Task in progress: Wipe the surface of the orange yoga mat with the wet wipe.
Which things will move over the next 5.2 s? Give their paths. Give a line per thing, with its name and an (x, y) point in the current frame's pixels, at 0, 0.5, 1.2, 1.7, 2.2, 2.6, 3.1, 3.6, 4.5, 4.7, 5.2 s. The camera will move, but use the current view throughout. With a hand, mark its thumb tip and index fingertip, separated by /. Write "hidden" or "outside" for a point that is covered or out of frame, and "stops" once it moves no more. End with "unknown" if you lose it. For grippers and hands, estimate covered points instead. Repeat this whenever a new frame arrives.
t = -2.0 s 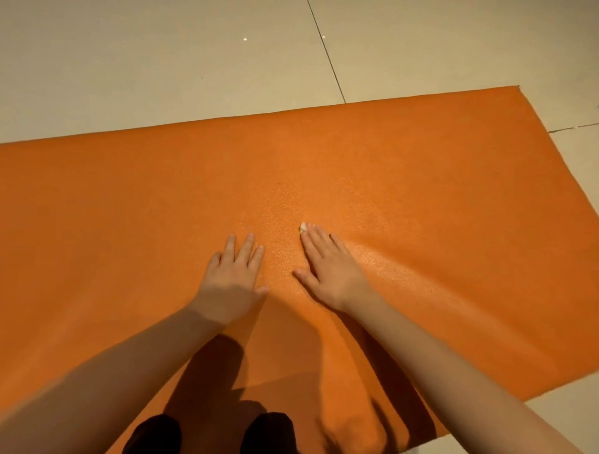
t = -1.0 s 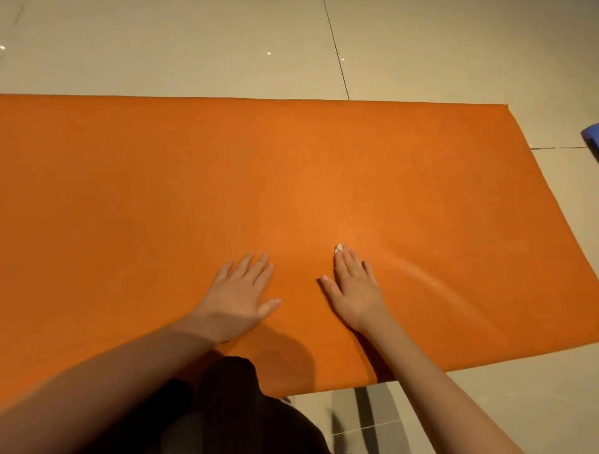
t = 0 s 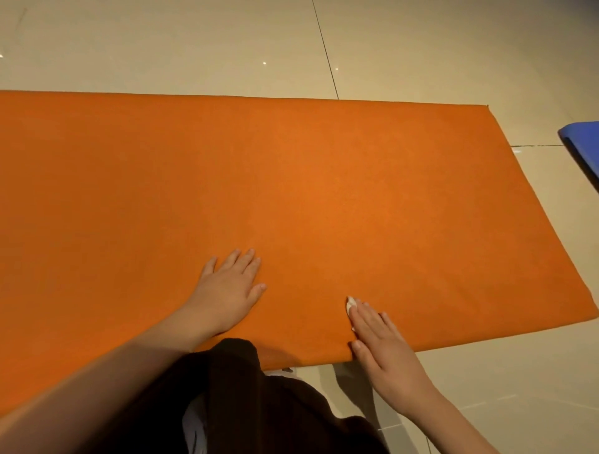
white wet wipe: (351, 304) (356, 315) (374, 245) (384, 260) (380, 284) (364, 268) (345, 254) (346, 233) (345, 179) (335, 180) (332, 172)
orange yoga mat: (206, 215) (206, 215) (215, 177) (231, 180) (239, 198) (237, 208) (246, 220) stops
left hand: (265, 280)/(259, 251) (273, 286)/(269, 259) (349, 297)/(344, 234) (346, 285)/(353, 253) (349, 319)/(347, 280) (337, 264)/(329, 253) (330, 259)/(317, 232) (324, 237)/(308, 212) (322, 211)/(301, 195) (316, 215)/(302, 194) (317, 195)/(303, 169)
right hand: (357, 344)/(347, 302) (364, 349)/(353, 317) (378, 268)/(359, 232) (398, 274)/(371, 252) (399, 296)/(367, 278) (377, 286)/(353, 262) (356, 276)/(340, 251) (354, 250)/(343, 226) (334, 203)/(341, 176) (336, 203)/(333, 177) (335, 195)/(331, 171)

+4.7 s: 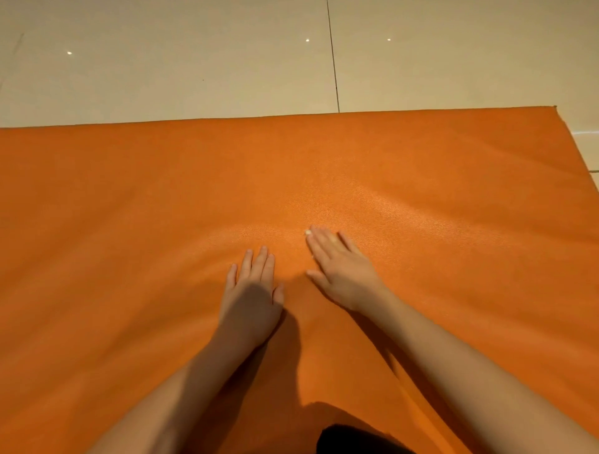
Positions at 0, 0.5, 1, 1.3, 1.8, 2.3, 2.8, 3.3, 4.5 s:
white wet wipe: (309, 233) (309, 220) (327, 173) (305, 199) (321, 150) (353, 113) (354, 115) (390, 116) (406, 186)
left hand: (281, 277)/(271, 246) (290, 247)/(277, 212) (289, 254)/(275, 232) (293, 233)/(285, 191) (298, 228)/(291, 182) (312, 216)/(307, 164) (311, 217)/(307, 164) (328, 231)/(318, 179) (343, 278)/(331, 227)
right hand: (305, 265)/(310, 227) (309, 251)/(310, 216) (319, 202)/(327, 170) (308, 231)/(306, 202) (319, 176)/(322, 146) (340, 135)/(353, 111) (341, 139)/(355, 111) (374, 140)/(392, 113) (382, 211)/(404, 184)

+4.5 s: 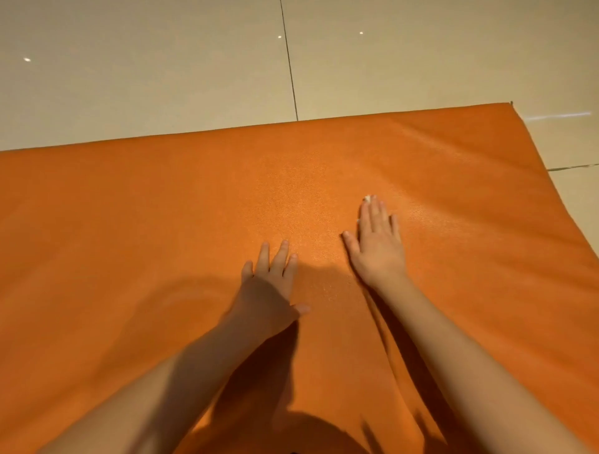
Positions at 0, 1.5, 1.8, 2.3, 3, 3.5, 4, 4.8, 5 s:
white wet wipe: (368, 200) (404, 317) (425, 324) (428, 398) (485, 453) (489, 375) (442, 346) (424, 309) (448, 280)
left hand: (308, 302)/(294, 248) (357, 368)/(333, 312) (366, 384)/(346, 325) (365, 388)/(346, 328) (361, 381)/(345, 328) (362, 383)/(346, 330) (364, 368)/(349, 319) (385, 377)/(362, 314) (385, 379)/(362, 313)
right hand: (345, 228)/(367, 197) (386, 353)/(398, 309) (404, 357)/(417, 316) (420, 443)/(418, 380) outside/(465, 425) (477, 406)/(480, 360) (427, 380)/(436, 334) (411, 342)/(420, 297) (426, 304)/(444, 272)

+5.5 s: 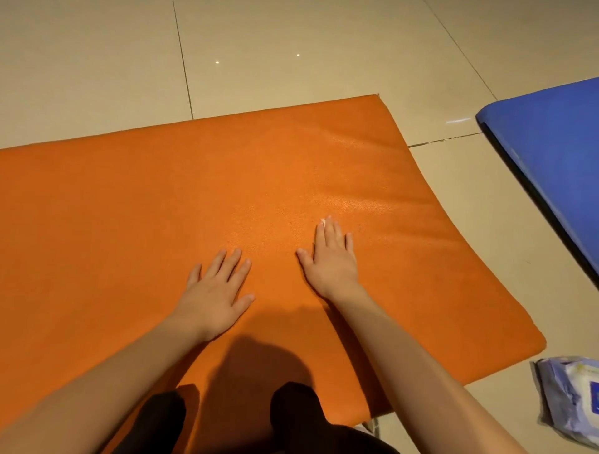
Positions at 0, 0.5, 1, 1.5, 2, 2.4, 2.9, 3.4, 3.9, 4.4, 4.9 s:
white wet wipe: (323, 223) (295, 218) (292, 194) (297, 162) (296, 159) (287, 160) (288, 137) (297, 110) (304, 110) (331, 126) (338, 159)
left hand: (256, 290)/(249, 254) (260, 296)/(248, 269) (254, 258)/(253, 213) (253, 262)/(252, 217) (254, 239)/(251, 190) (253, 239)/(253, 190) (258, 227)/(253, 175) (271, 215)/(270, 166) (269, 213)/(269, 166) (284, 228)/(279, 183) (282, 231)/(279, 186)
right hand: (301, 246)/(320, 218) (283, 245)/(296, 212) (288, 219)/(290, 188) (288, 182)/(296, 156) (287, 167)/(299, 143) (284, 189)/(286, 164) (285, 159)/(288, 132) (283, 130)/(294, 109) (291, 132)/(303, 110) (321, 148)/(331, 126) (326, 183)/(335, 159)

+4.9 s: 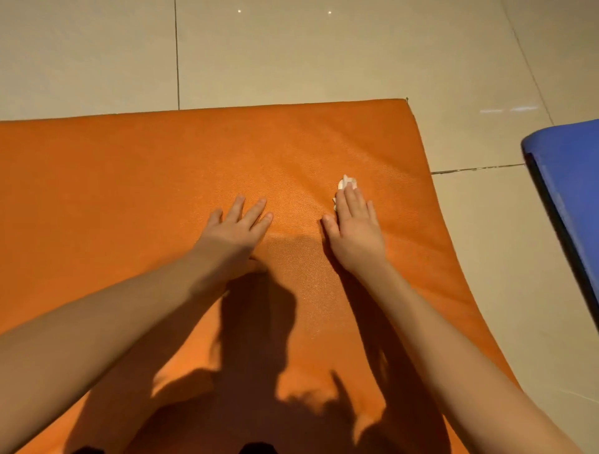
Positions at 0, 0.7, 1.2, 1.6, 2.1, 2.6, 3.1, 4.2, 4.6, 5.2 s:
white wet wipe: (344, 186) (374, 231) (365, 284) (375, 317) (388, 347) (416, 400) (447, 418) (510, 381) (492, 355) (442, 319)
left hand: (265, 265)/(270, 208) (280, 328)/(282, 271) (292, 362)/(289, 307) (305, 375)/(296, 318) (320, 391)/(312, 333) (320, 392)/(310, 334) (325, 400)/(309, 334) (351, 357)/(342, 311) (356, 363)/(340, 312) (370, 383)/(346, 311)
right hand: (326, 214)/(341, 184) (351, 256)/(370, 228) (347, 317)/(362, 277) (357, 347)/(370, 304) (373, 386)/(381, 332) outside/(400, 371) outside/(436, 383) (499, 400)/(504, 358) (476, 373)/(491, 332) (421, 345)/(442, 300)

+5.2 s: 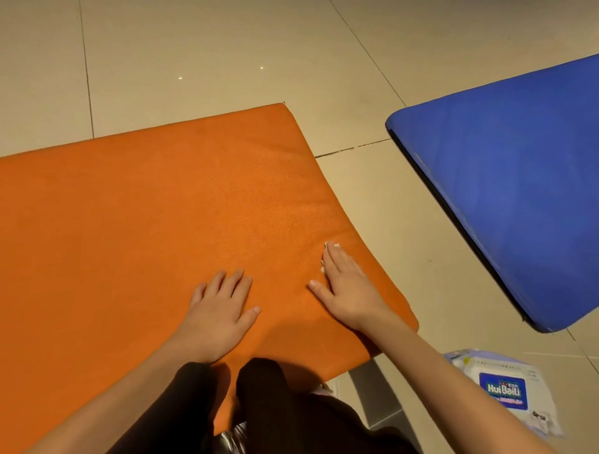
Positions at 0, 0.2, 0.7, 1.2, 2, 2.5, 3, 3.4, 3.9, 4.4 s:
white wet wipe: (326, 255) (342, 235) (321, 234) (307, 227) (299, 199) (291, 184) (288, 162) (295, 148) (292, 131) (274, 118)
left hand: (258, 306)/(251, 269) (266, 283)/(254, 250) (264, 286)/(256, 254) (266, 266)/(254, 233) (261, 248)/(253, 210) (259, 231)/(248, 195) (256, 230)/(249, 189) (250, 218)/(244, 180) (249, 204)/(239, 171) (244, 203)/(235, 163)
right hand: (311, 278)/(326, 242) (328, 248)/(345, 225) (304, 246)/(325, 218) (293, 242)/(310, 211) (289, 207)/(305, 179) (283, 191)/(290, 164) (279, 164)/(290, 142) (280, 174)/(292, 149) (279, 150)/(293, 128) (259, 127)/(279, 110)

